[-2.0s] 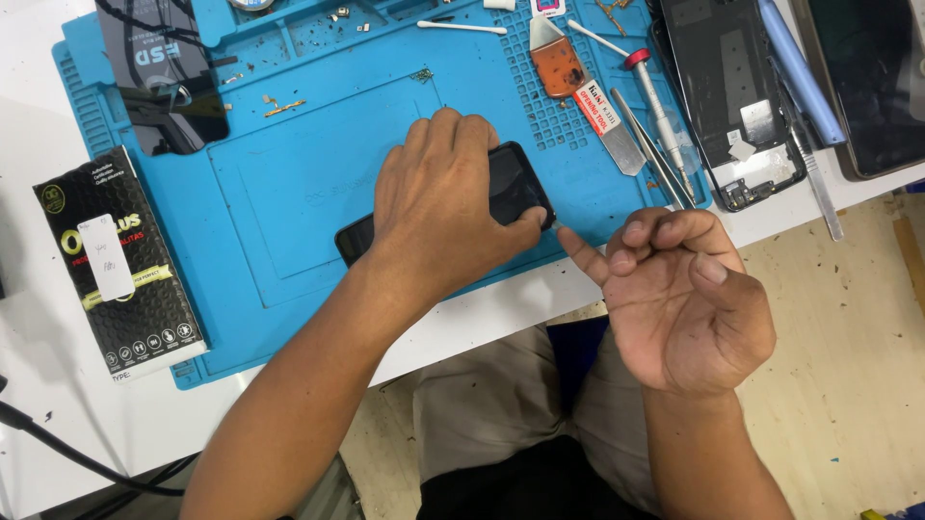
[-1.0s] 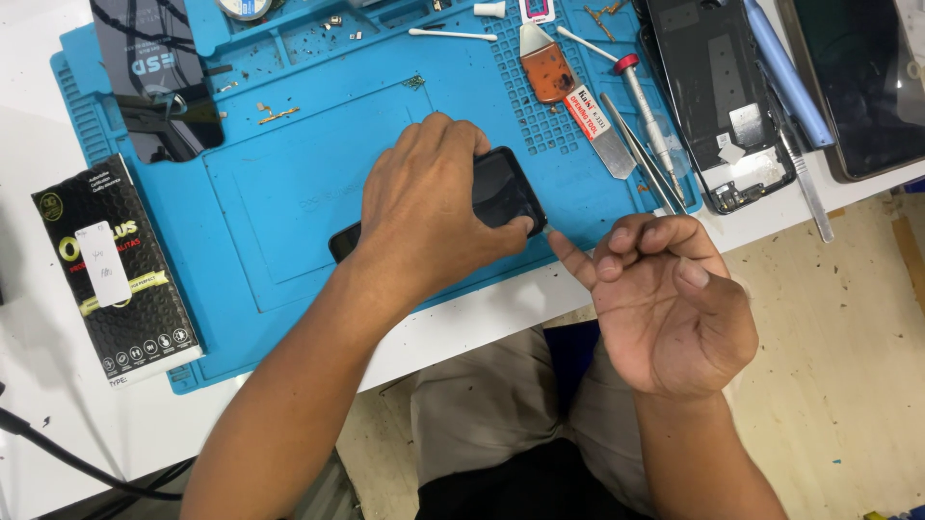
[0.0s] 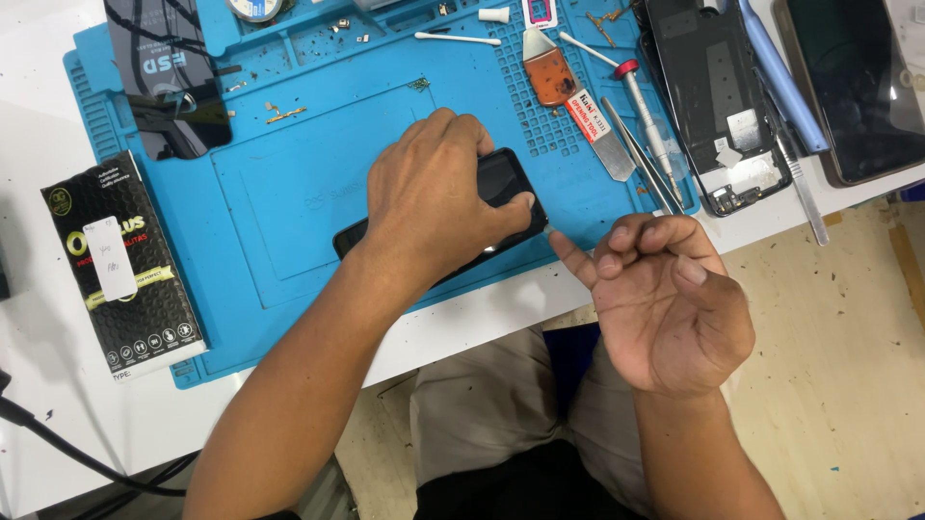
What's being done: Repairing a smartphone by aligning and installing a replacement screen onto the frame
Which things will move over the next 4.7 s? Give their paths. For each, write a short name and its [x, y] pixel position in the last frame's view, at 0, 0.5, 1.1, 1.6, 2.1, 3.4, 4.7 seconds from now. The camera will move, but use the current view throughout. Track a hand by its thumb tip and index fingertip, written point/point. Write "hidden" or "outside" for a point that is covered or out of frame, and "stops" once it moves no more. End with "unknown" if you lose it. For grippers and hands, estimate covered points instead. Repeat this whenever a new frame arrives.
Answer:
left hand: [523, 200]/[480, 160] [525, 203]/[481, 160] [501, 177]/[480, 167] [503, 207]/[478, 164] [509, 214]/[478, 160] [513, 213]/[480, 161] [512, 200]/[475, 171]
right hand: [683, 271]/[654, 255] [687, 271]/[655, 251] [684, 273]/[656, 256] [577, 201]/[579, 186] [633, 224]/[621, 206] [634, 239]/[616, 221] [641, 242]/[620, 221]

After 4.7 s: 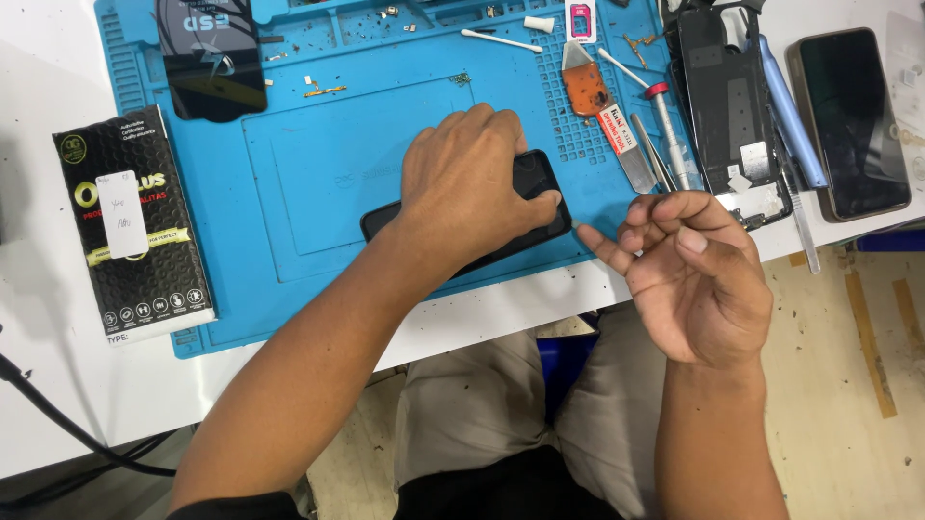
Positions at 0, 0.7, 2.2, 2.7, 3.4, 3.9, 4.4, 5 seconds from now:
left hand: [545, 196]/[512, 165] [550, 201]/[511, 163] [561, 213]/[516, 157] [565, 222]/[516, 158] [486, 134]/[484, 134] [486, 142]/[483, 141] [474, 135]/[477, 138] [423, 99]/[435, 108]
right hand: [683, 240]/[665, 219] [691, 247]/[669, 223] [696, 250]/[675, 228] [705, 253]/[680, 228] [664, 230]/[661, 216] [562, 223]/[568, 214] [561, 202]/[564, 217] [571, 201]/[565, 212]

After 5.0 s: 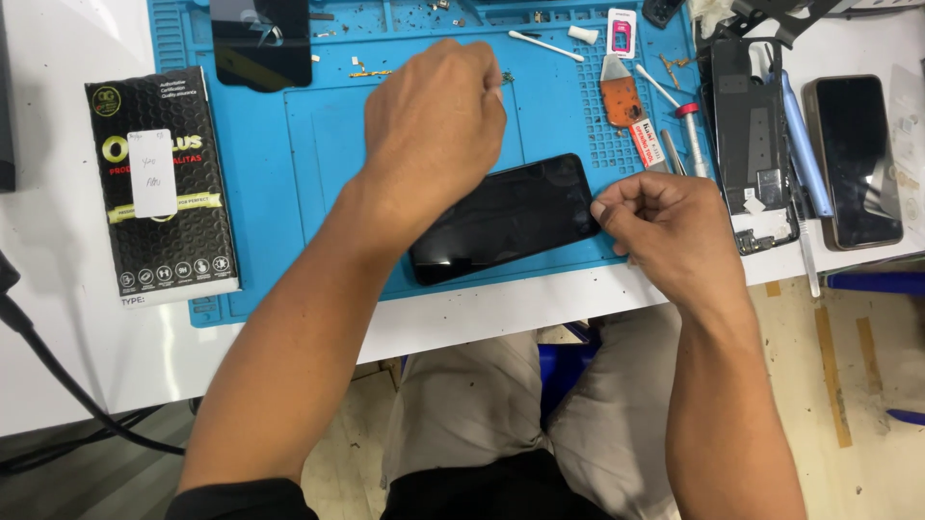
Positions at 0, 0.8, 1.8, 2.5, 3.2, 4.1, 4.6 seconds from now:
left hand: [476, 92]/[484, 103] [444, 71]/[444, 56] [538, 175]/[523, 172] [540, 160]/[510, 175] [553, 244]/[540, 163] [552, 244]/[547, 153] [550, 245]/[544, 155]
right hand: [604, 206]/[597, 216] [599, 203]/[597, 213] [565, 175]/[605, 211] [595, 168]/[595, 192] [615, 150]/[614, 102] [614, 153]/[611, 108] [615, 143]/[598, 103]

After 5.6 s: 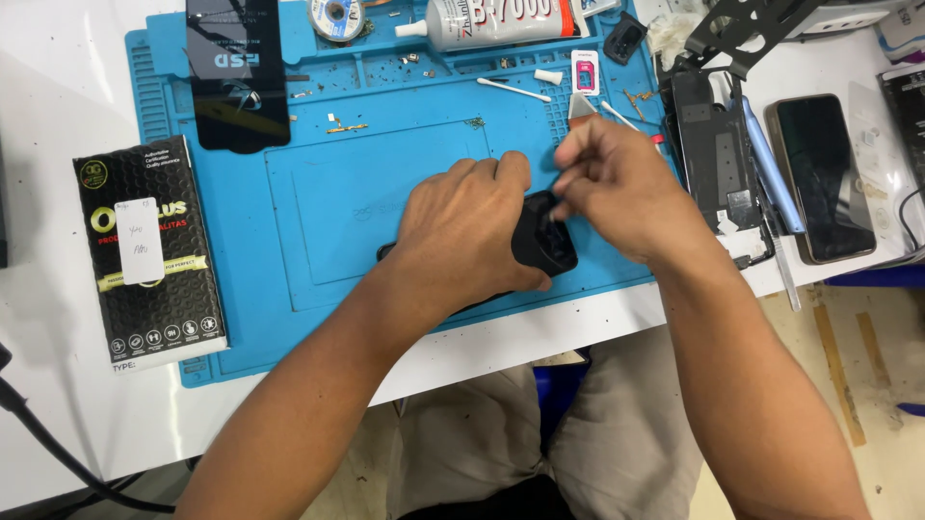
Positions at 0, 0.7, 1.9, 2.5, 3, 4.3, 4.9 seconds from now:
left hand: [539, 281]/[515, 199] [548, 290]/[508, 205] [529, 297]/[481, 195] [530, 294]/[484, 208] [529, 295]/[491, 208] [523, 284]/[544, 231] [529, 283]/[556, 223]
right hand: [575, 189]/[559, 161] [583, 184]/[587, 159] [593, 181]/[579, 165] [586, 183]/[584, 161] [581, 184]/[582, 162] stops

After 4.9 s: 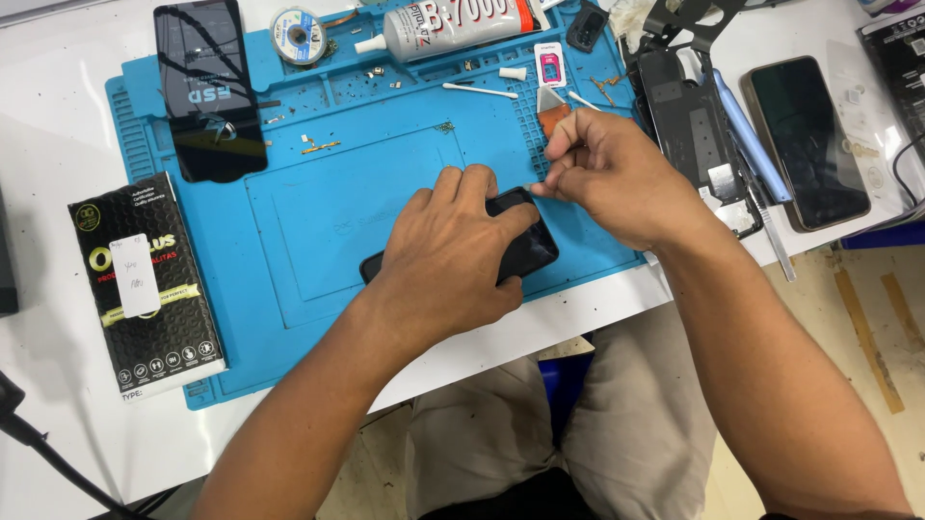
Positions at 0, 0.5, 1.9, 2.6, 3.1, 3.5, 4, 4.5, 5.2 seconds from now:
left hand: [509, 279]/[530, 218] [510, 282]/[531, 210] [512, 285]/[528, 204] [515, 289]/[529, 198] [511, 282]/[488, 197] [500, 279]/[467, 203] [497, 276]/[466, 196] stops
right hand: [551, 174]/[552, 158] [552, 177]/[553, 159] [556, 179]/[554, 156] [560, 182]/[556, 158] [550, 184]/[542, 172] [535, 197]/[526, 191] [529, 193]/[522, 194] [521, 200]/[521, 199] [519, 195]/[517, 199]

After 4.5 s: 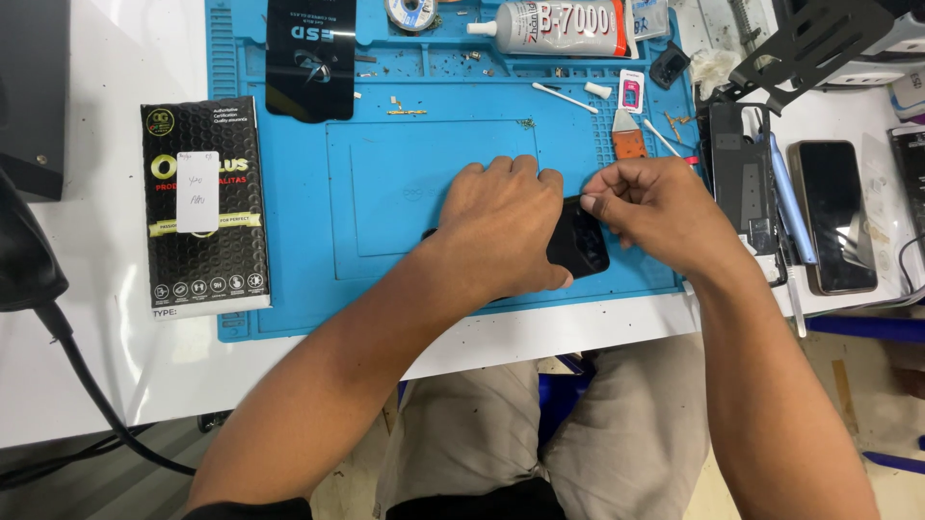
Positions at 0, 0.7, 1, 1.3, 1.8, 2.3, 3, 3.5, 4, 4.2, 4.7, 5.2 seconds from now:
left hand: [553, 270]/[541, 187] [554, 270]/[540, 189] [555, 270]/[538, 190] [556, 271]/[538, 191] [557, 271]/[538, 193] [525, 287]/[517, 203] [516, 289]/[516, 199] [478, 288]/[485, 216] [462, 295]/[471, 222] stops
right hand: [589, 206]/[588, 205] [590, 201]/[586, 204] [589, 201]/[590, 204] [577, 200]/[587, 201] [593, 199]/[589, 199] [593, 208]/[589, 197] [594, 225]/[593, 196] [605, 234]/[601, 215] [587, 193]/[588, 210] [589, 191]/[589, 210] [598, 197]/[587, 207] [562, 266]/[588, 192]

